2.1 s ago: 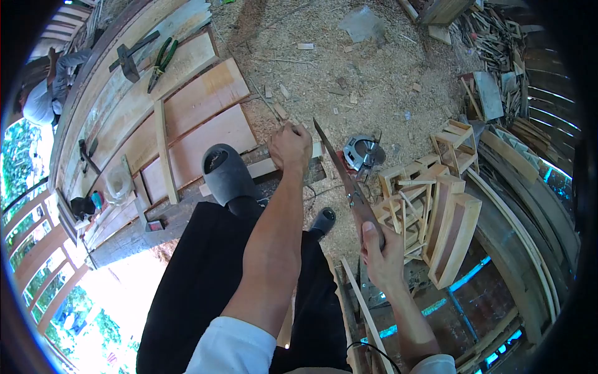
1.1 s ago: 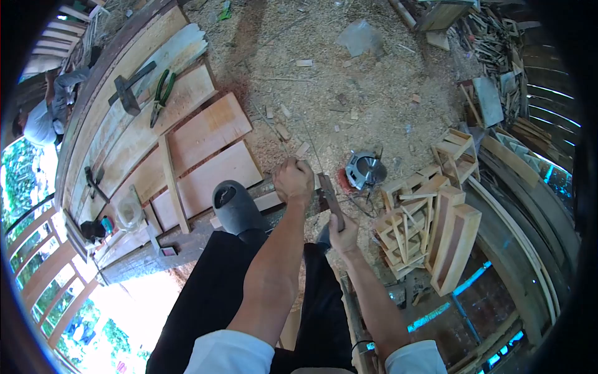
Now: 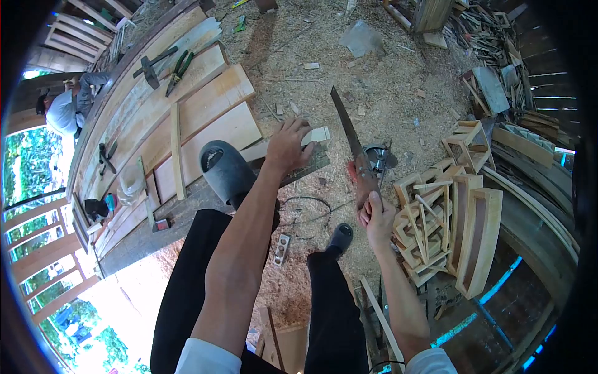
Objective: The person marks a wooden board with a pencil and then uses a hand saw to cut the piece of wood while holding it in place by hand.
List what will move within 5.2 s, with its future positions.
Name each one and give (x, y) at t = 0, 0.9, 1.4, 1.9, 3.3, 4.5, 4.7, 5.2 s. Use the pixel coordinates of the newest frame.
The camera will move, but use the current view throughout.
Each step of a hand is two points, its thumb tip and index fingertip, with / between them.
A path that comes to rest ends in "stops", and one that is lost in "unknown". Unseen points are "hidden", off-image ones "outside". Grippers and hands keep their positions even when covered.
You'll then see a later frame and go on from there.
hand saw with wooden handle: (360, 157) (349, 161) (340, 149) (343, 145) (344, 169) (344, 168) (344, 174) (353, 188)
pale wooden strip: (260, 151) (272, 163) stops
left hand: (314, 141)/(311, 130) (323, 152)/(318, 139) (322, 134)/(312, 120) stops
right hand: (374, 191)/(369, 210) (366, 198)/(361, 217) (355, 186)/(353, 205) (350, 179)/(350, 192) (352, 201)/(352, 213) (354, 196)/(356, 208) (353, 209)/(355, 220) (359, 216)/(361, 229)

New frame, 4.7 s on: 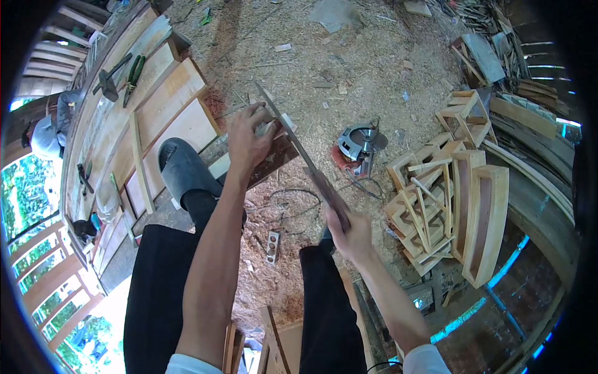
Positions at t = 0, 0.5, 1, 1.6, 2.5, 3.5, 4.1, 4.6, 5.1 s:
hand saw with wooden handle: (312, 168) (326, 185) (319, 179) (304, 149) (298, 143) (294, 150) (278, 118) (267, 103) (280, 122)
left hand: (277, 124)/(270, 120) (278, 124)/(269, 122) (278, 124)/(266, 123) (273, 119)/(265, 118) (273, 123)/(267, 120) (259, 110)/(253, 116) (259, 108)/(254, 107) stops
right hand: (326, 213)/(331, 224) (333, 221)/(340, 235) (329, 218)/(334, 235) (320, 193)/(323, 209) (314, 185)/(324, 206) (305, 220)/(323, 230) (284, 164)/(302, 179) (277, 142)/(288, 163) (286, 179)/(296, 199)

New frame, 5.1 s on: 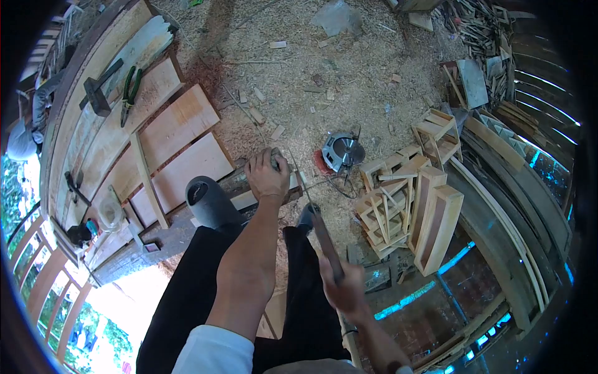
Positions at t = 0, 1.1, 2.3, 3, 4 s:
hand saw with wooden handle: (312, 208) (319, 221) (314, 210) (306, 180) (296, 184)
right hand: (322, 257)/(322, 259) (329, 266)/(328, 262) (321, 252)/(322, 262) (308, 211)/(311, 224) (305, 220)/(311, 219)

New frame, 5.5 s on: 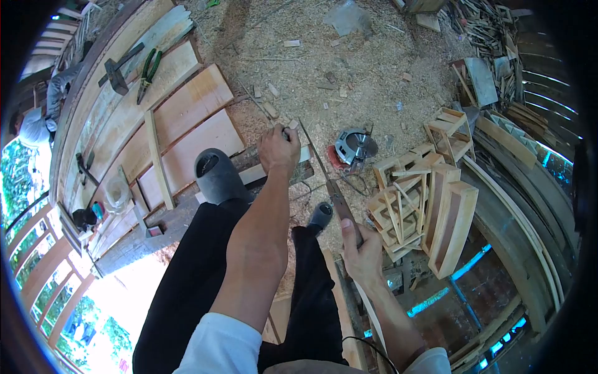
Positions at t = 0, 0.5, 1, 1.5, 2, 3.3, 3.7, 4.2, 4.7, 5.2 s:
hand saw with wooden handle: (330, 183) (311, 132) (308, 146) (322, 157) (312, 162) (332, 175) (313, 152) (295, 119) (313, 135) (358, 152)
right hand: (344, 220)/(347, 245) (320, 162)/(324, 186) (316, 192)/(322, 189) (336, 139)/(331, 168) (313, 198)/(322, 196) (361, 230)/(362, 247) (333, 196)/(335, 213) (317, 162)/(323, 180) (309, 183)/(313, 182) (360, 187)/(354, 205)

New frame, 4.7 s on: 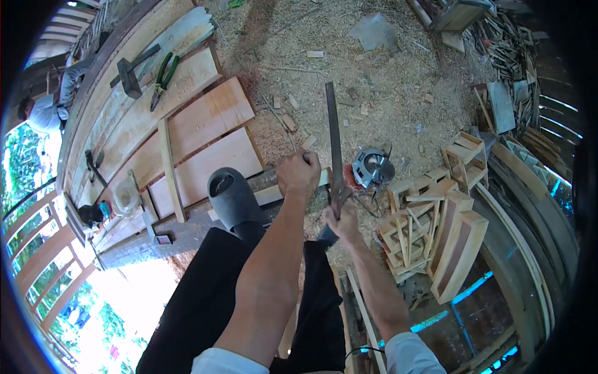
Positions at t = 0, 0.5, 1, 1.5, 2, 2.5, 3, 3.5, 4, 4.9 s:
hand saw with wooden handle: (336, 168) (366, 181) (342, 200) (335, 180) (334, 170) (334, 117) (319, 127) (262, 156) (138, 229) (138, 229)
pale wooden strip: (268, 194) (271, 195) (272, 196) (271, 195) (269, 194) (265, 193) (245, 209) (176, 242) (151, 293) (140, 289)
left hand: (308, 154)/(304, 158) (309, 154)/(302, 156) (310, 153)/(302, 156) (308, 154)/(302, 155) (307, 152)/(300, 154) (311, 162)/(308, 157) (238, 230)/(231, 217) (177, 267)/(163, 255) (146, 311)/(136, 301) (140, 314)/(146, 312)
right hand: (326, 213)/(330, 211) (379, 228)/(371, 243) (368, 245)/(361, 264) (356, 225)/(351, 245) (342, 209)/(347, 223) (329, 185)/(339, 182) (303, 217)/(320, 212) (232, 239)/(243, 229) (143, 292)/(148, 280) (125, 271)/(125, 263)

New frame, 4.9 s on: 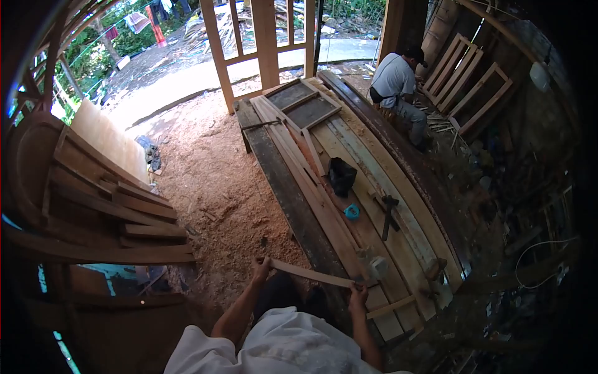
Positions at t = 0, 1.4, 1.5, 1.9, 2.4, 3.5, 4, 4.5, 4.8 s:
pale wooden strip: (312, 275) (274, 168) (279, 165) (300, 152) (310, 151) (310, 157) (292, 156) (268, 172) (267, 171)
pair of wooden strips: (313, 152) (313, 152) (313, 152) (313, 152) (313, 152) (315, 154) (297, 153) (274, 169) (273, 167)
left hand: (269, 256)/(264, 257) (252, 142)/(252, 142) (259, 137)/(260, 136) (291, 125)/(291, 125) (303, 127)/(304, 126) (303, 139)/(315, 138) (283, 139)/(296, 137) (259, 156)/(271, 149) (258, 145)/(261, 142)
right hand: (351, 282)/(355, 282) (300, 190)/(301, 190) (301, 191)/(303, 192) (312, 177)/(314, 180) (319, 174)/(324, 178) (321, 177)/(327, 182) (306, 173)/(312, 179) (285, 188)/(289, 192) (284, 195)/(291, 196)

